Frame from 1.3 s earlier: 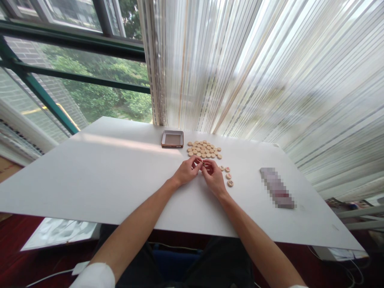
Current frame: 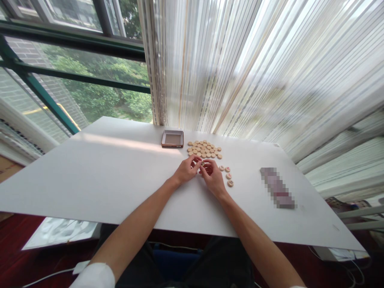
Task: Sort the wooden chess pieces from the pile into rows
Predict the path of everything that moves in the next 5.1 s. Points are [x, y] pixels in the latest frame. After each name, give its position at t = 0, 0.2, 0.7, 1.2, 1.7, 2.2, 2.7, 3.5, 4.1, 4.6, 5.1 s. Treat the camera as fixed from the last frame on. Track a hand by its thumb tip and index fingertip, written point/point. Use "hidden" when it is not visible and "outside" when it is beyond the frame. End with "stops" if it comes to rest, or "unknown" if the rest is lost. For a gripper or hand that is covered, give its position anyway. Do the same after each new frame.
left hand: [203, 162]/[202, 162] [202, 162]/[201, 161] [202, 167]/[203, 160] [203, 167]/[203, 160] [203, 167]/[204, 161] [203, 169]/[205, 162] [203, 171]/[205, 164] [204, 167]/[205, 162] [204, 165]/[203, 161] [204, 165]/[201, 163] [201, 161]/[201, 163]

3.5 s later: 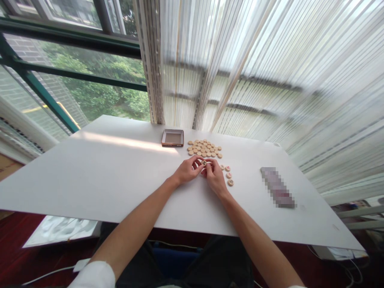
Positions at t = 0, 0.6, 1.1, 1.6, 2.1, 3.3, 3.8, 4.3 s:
right hand: [208, 163]/[205, 161] [203, 165]/[203, 160] [200, 168]/[201, 162] [200, 167]/[201, 162] [201, 166]/[203, 161] [207, 163]/[206, 164] [205, 164]/[205, 162] [202, 166]/[204, 161]

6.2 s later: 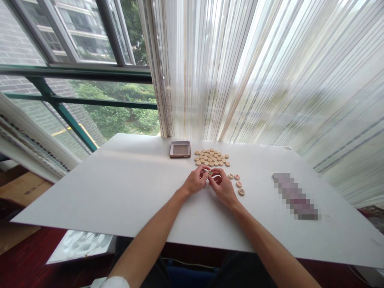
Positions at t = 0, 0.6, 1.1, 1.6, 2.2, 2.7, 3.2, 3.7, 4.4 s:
round wooden chess piece: [208, 174] [209, 174] [210, 175] [210, 175] [209, 175] [208, 176] [210, 176] [209, 175] [228, 183]
left hand: [209, 173]/[211, 171] [213, 178]/[212, 172] [213, 180]/[213, 175] [212, 179]/[213, 174] [213, 178]/[213, 173] [212, 180]/[214, 175] [212, 180]/[213, 175] [213, 179]/[211, 174] [232, 188]/[231, 182]
right hand: [209, 176]/[211, 172] [212, 173]/[212, 173] [212, 173]/[213, 176] [214, 173]/[212, 174] [213, 175]/[213, 175] [212, 174]/[214, 178] [215, 174]/[213, 177] [223, 169]/[220, 169] [249, 164]/[246, 167]

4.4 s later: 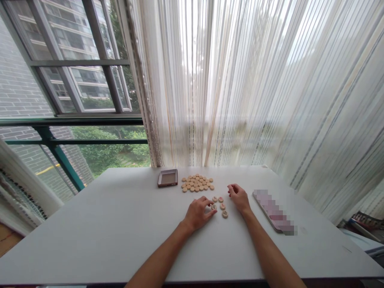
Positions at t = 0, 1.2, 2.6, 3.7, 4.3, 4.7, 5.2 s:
round wooden chess piece: [212, 187] [212, 187] [212, 187] [211, 186] [189, 200] stops
left hand: [216, 210]/[215, 204] [216, 207]/[218, 206] [214, 205]/[217, 199] [186, 197]/[187, 190] [183, 193]/[185, 191] [189, 203]/[191, 198] [189, 202]/[190, 199]
right hand: [229, 185]/[228, 189] [223, 203]/[222, 195] [224, 198]/[223, 194] [212, 189]/[212, 187] [188, 200]/[188, 198] stops

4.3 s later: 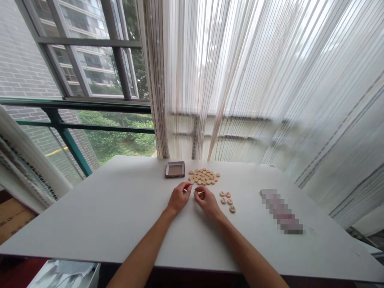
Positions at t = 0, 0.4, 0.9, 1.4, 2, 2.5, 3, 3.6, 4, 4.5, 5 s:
left hand: [191, 186]/[193, 183] [197, 195]/[198, 191] [197, 194]/[197, 191] [199, 191]/[199, 190] [198, 189]/[198, 191] [199, 190]/[198, 189] [199, 192]/[199, 188] stops

